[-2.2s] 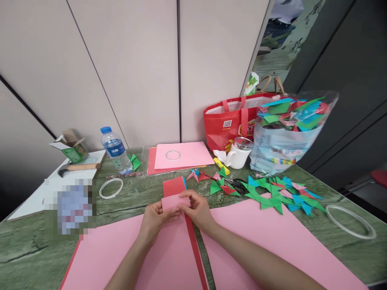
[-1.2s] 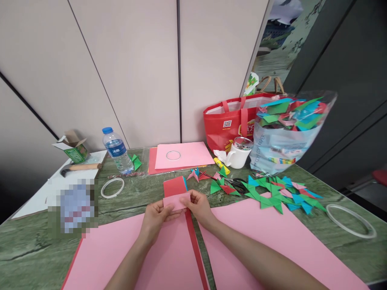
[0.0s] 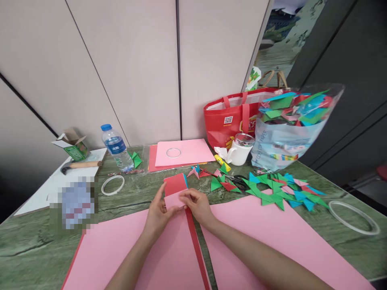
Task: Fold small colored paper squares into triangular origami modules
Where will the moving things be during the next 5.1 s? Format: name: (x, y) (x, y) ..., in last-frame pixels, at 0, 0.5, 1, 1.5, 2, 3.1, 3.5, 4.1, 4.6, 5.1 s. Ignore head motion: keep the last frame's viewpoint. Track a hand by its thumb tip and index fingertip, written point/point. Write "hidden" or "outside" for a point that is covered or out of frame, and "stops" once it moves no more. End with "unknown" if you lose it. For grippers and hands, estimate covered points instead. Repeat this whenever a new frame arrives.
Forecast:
small pink paper square: (177, 200) (176, 198) (172, 196) (174, 195) (178, 190) (175, 202) (169, 200) (178, 197) (176, 198) (178, 200)
left hand: (181, 205)/(165, 182) (177, 203)/(163, 182) (171, 201)/(160, 182) (170, 200)/(160, 180) (170, 197)/(168, 190) (175, 202)/(177, 195) (169, 199)/(172, 198) (173, 203)/(178, 191) (175, 201)/(175, 195) (177, 203)/(178, 199)
right hand: (181, 198)/(179, 197) (179, 202)/(179, 194) (184, 196)/(181, 188) (185, 194)/(185, 181) (188, 191)/(186, 189) (184, 195)/(181, 196) (184, 198)/(178, 199) (182, 198)/(182, 197) (180, 202)/(182, 198) (181, 201)/(182, 193)

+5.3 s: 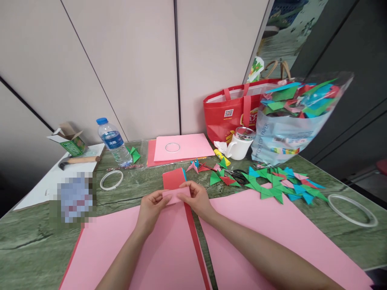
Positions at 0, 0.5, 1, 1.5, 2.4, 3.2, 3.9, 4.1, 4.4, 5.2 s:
left hand: (174, 196)/(174, 191) (175, 198)/(176, 193) (173, 196)/(176, 192) (173, 196)/(176, 193) (172, 195)/(175, 193) (170, 195)/(173, 192) (177, 200)/(176, 195) (180, 202)/(178, 199) (180, 203)/(178, 199) (175, 198)/(167, 178)

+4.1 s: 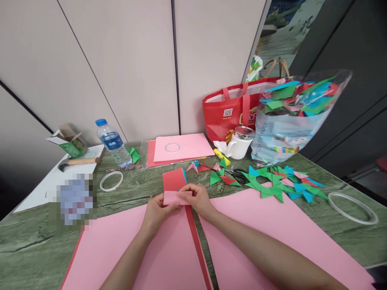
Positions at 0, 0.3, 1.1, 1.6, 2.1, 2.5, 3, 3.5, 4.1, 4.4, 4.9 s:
small pink paper square: (177, 198) (176, 199) (178, 197) (178, 197) (177, 193) (178, 193) (176, 191) (172, 190) (178, 194) (174, 192) (173, 195)
left hand: (180, 203)/(179, 199) (180, 203)/(178, 199) (175, 198)/(167, 178) (176, 202)/(181, 194) (173, 198)/(175, 191) (173, 198)/(174, 191) (172, 196)/(172, 188) (168, 194)/(167, 186) (173, 199)/(175, 191) (169, 196)/(170, 188) (167, 198)/(172, 200)
right hand: (179, 193)/(180, 195) (179, 194)/(180, 195) (180, 192)/(181, 193) (180, 192)/(180, 194) (177, 199)/(180, 181) (177, 201)/(178, 190) (178, 199)/(179, 190) (180, 195)/(179, 188) (178, 200)/(177, 191) (179, 197)/(178, 187) (183, 185)/(178, 190)

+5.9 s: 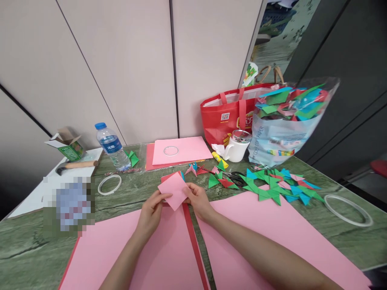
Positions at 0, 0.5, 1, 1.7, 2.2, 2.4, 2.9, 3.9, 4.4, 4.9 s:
small pink paper square: (174, 190) (173, 193) (173, 190) (173, 194) (173, 194) (174, 194) (173, 195) (173, 196) (171, 198) (174, 201)
left hand: (164, 201)/(173, 195) (171, 206)/(172, 197) (172, 204)/(174, 201) (172, 202)/(166, 185) (173, 200)/(172, 192) (172, 200)/(172, 193) (172, 200)/(173, 196) (173, 202)/(172, 194) (170, 200)/(170, 195) (171, 202)/(170, 197)
right hand: (183, 188)/(180, 190) (181, 192)/(179, 187) (177, 200)/(177, 190) (175, 206)/(174, 195) (174, 208)/(174, 194) (174, 208)/(174, 194) (174, 209)/(174, 194) (174, 207)/(173, 202) (175, 211)/(171, 202) (177, 198)/(178, 189)

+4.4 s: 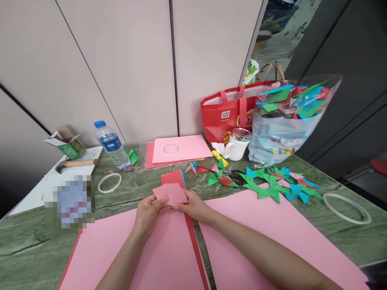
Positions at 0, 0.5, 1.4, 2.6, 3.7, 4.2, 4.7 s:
small pink paper square: (171, 196) (173, 199) (175, 188) (174, 186) (174, 191) (177, 194) (177, 195)
right hand: (175, 208)/(171, 200) (177, 196)/(177, 187) (183, 189)/(178, 186) (176, 198)/(181, 195) (176, 200)/(173, 193) (175, 202)/(173, 192) (175, 203)/(173, 193)

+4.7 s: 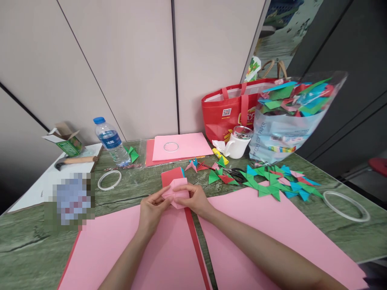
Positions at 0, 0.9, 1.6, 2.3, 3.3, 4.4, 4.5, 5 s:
small pink paper square: (177, 193) (178, 190) (179, 191) (178, 194) (182, 189) (181, 191) (182, 191) (168, 186)
left hand: (173, 197)/(168, 185) (180, 200)/(175, 206) (180, 201)/(176, 207) (172, 196)/(165, 212) (176, 197)/(174, 209) (175, 197)/(173, 186) (179, 198)/(179, 187) (166, 192)/(164, 178)
right hand: (176, 200)/(174, 190) (177, 197)/(176, 189) (176, 197)/(177, 189) (176, 199)/(176, 191) (179, 192)/(181, 184) (178, 195)/(181, 189) (179, 194)/(181, 190) (180, 200)/(172, 194)

